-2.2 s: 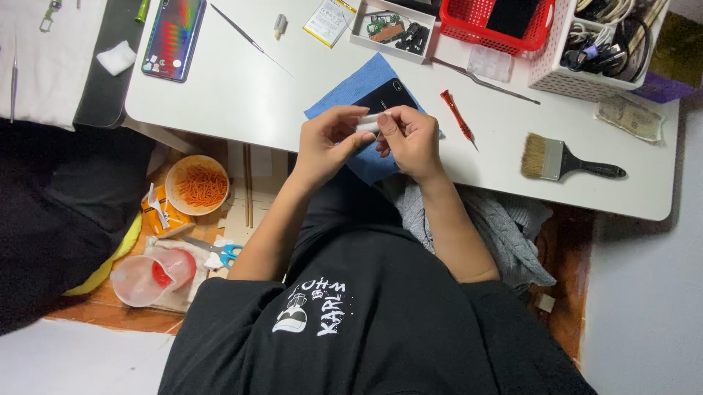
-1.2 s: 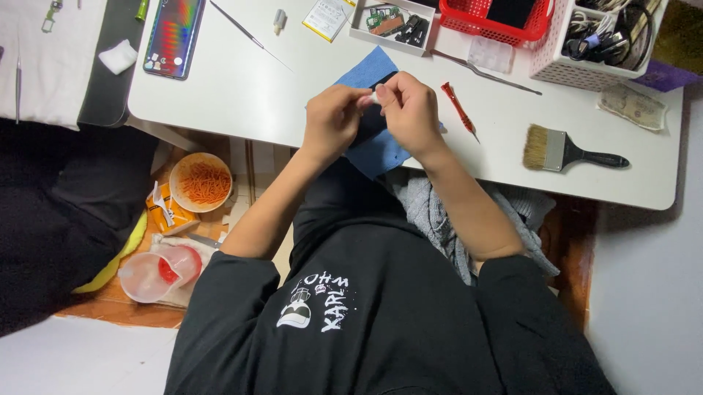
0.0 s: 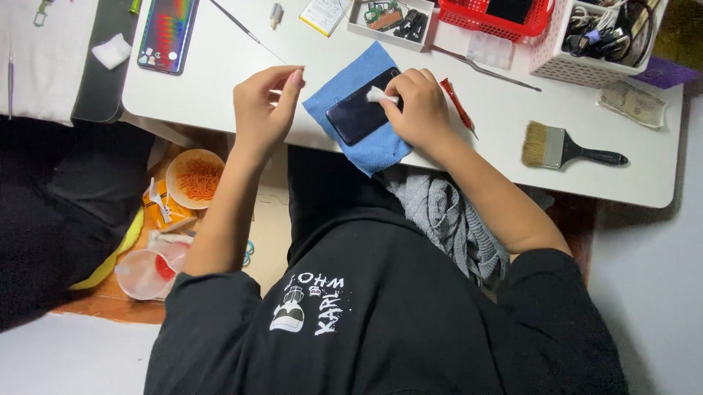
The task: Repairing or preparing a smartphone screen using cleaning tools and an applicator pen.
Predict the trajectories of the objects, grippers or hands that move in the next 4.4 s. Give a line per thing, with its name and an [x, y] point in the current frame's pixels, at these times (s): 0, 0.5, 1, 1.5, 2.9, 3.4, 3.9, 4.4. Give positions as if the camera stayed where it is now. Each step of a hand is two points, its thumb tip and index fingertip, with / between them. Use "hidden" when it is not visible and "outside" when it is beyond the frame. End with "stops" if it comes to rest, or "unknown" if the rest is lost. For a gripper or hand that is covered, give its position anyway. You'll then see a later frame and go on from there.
white cotton pad piece: hidden [294, 124] [293, 124] [294, 123] [294, 124] [295, 122] [295, 123] [295, 103]
white cotton pad piece: [377, 95] [363, 100] [374, 95] [395, 99] [360, 95] [403, 94] [377, 72] [328, 100]
left hand: [298, 75]/[306, 72] [310, 108]/[306, 113] [314, 109]/[307, 114] [314, 109]/[308, 113] [312, 110]/[307, 115] [313, 108]/[307, 114] [312, 108]/[308, 112] [308, 98]/[306, 93]
right hand: [382, 100]/[391, 99] [370, 101]/[375, 108] [381, 100]/[384, 106] [399, 105]/[403, 111] [364, 102]/[369, 105] [407, 103]/[412, 105] [382, 76]/[384, 76] [331, 87]/[328, 91]

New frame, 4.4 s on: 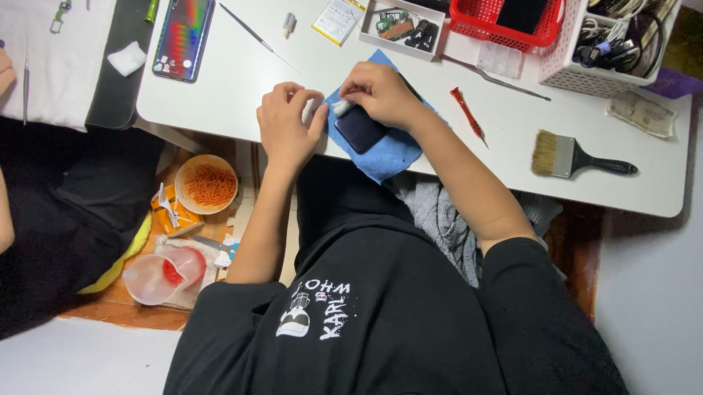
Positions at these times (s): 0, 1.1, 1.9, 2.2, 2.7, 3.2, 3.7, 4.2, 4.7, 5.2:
white cotton pad piece: [310, 111] [306, 115] hidden hidden [311, 102] [307, 103] [303, 113] [338, 135] [202, 76] [202, 76]
white cotton pad piece: [342, 108] [384, 91] [370, 97] [316, 107] [381, 113] [335, 126] [334, 130] [427, 156] hidden hidden
black-handled paintbrush: [578, 159] [578, 159] [578, 159] [578, 159] [578, 159] [578, 159] [578, 159] [578, 159] [578, 159] [583, 173]
left hand: [323, 106]/[321, 101] [315, 106]/[319, 100] [304, 107]/[311, 94] [302, 109]/[311, 95] [302, 109]/[311, 95] [303, 110]/[310, 97] [307, 106]/[309, 94] [325, 139]/[326, 131] [360, 208]/[365, 196] [328, 182]/[321, 181]
right hand: [345, 95]/[342, 99] [390, 97]/[391, 91] [375, 103]/[378, 107] [322, 108]/[324, 111] [389, 119]/[389, 123] [343, 130]/[345, 134] [342, 131]/[344, 135] [403, 141]/[397, 135] [588, 169]/[586, 150] [593, 190]/[599, 185]

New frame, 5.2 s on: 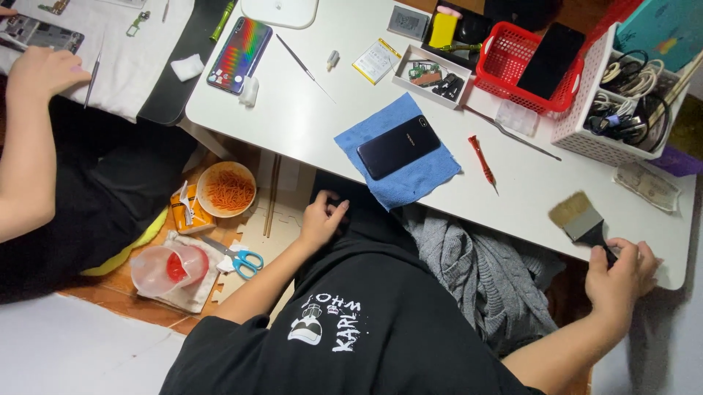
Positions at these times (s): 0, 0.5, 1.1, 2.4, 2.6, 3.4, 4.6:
black-handled paintbrush: [591, 233] [647, 222] [449, 107] [418, 130] [422, 129] [458, 117] [403, 132]
left hand: [346, 203]/[338, 201] [349, 214]/[314, 191] [337, 211]/[330, 194] [377, 181]/[363, 166] stops
right hand: [599, 251]/[606, 248] [627, 249]/[663, 231] [464, 75]/[426, 79] [400, 112]/[396, 110] [408, 107]/[405, 105] [445, 96]/[434, 92] [389, 120]/[374, 115]

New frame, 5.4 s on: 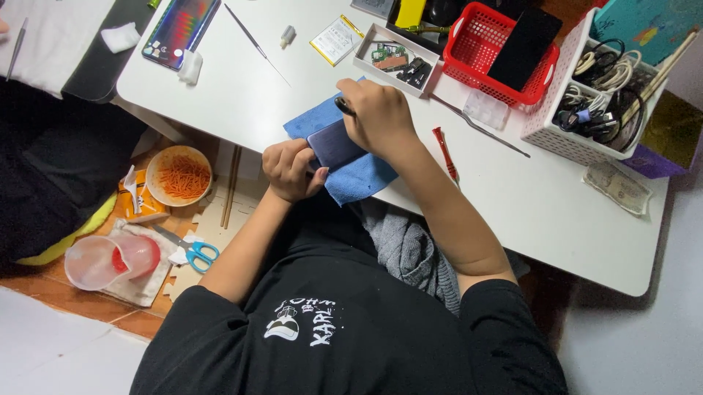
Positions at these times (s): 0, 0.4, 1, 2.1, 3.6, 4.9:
black-handled paintbrush: [350, 112] [301, 148] [334, 121] [356, 170] [361, 100] [423, 155]
right hand: [354, 102]/[346, 98] [306, 135]/[300, 130] [323, 93]/[320, 96] [343, 174]/[347, 171] [347, 90]/[359, 96] [419, 157]/[418, 152]

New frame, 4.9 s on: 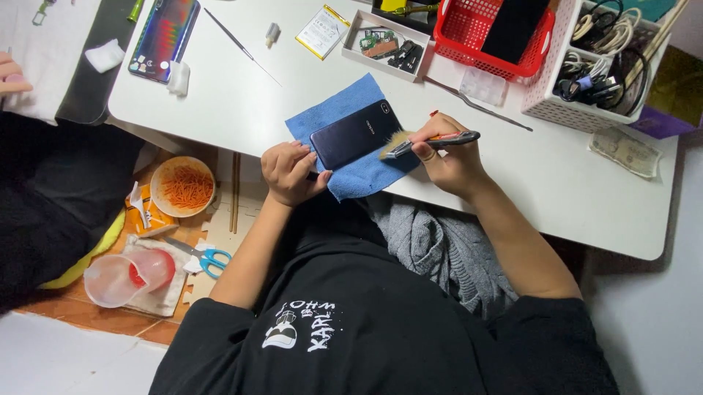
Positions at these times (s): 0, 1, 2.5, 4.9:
black-handled paintbrush: [421, 144] [361, 108] [224, 102] [225, 89]
left hand: [330, 171]/[313, 156] [343, 165]/[305, 133] [253, 127]/[193, 109] [251, 116]/[189, 105]
right hand: [416, 147]/[416, 140] [380, 75]/[359, 85] unknown

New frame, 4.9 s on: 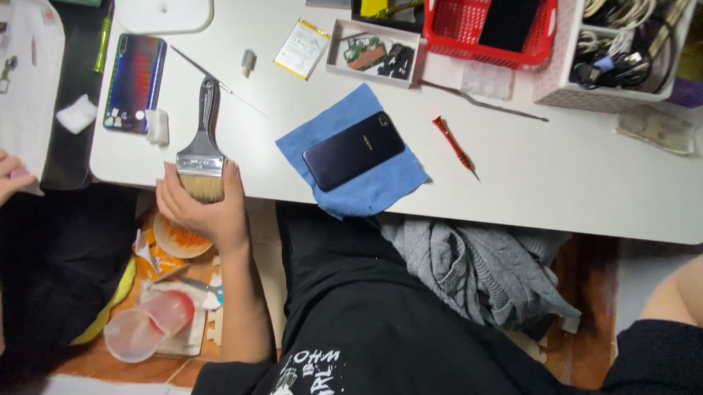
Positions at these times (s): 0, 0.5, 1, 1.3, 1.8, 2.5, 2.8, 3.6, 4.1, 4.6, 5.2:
black-handled paintbrush: [203, 148] [211, 147] [212, 149] [194, 151] [182, 174] stops
pink and white toothbrush: hidden hidden hidden [47, 146] [18, 136] [178, 236] [341, 223] [364, 211] [380, 215] [372, 222] [445, 177]
left hand: [238, 165]/[170, 168] [235, 166]/[168, 171] [238, 174]/[167, 179] [226, 173]/[168, 176] [42, 132]/[50, 131] [185, 282]/[187, 231] [312, 225]/[309, 189] [324, 211]/[322, 201] [322, 211]/[317, 202] [321, 206]/[319, 201] [331, 196]/[316, 190]

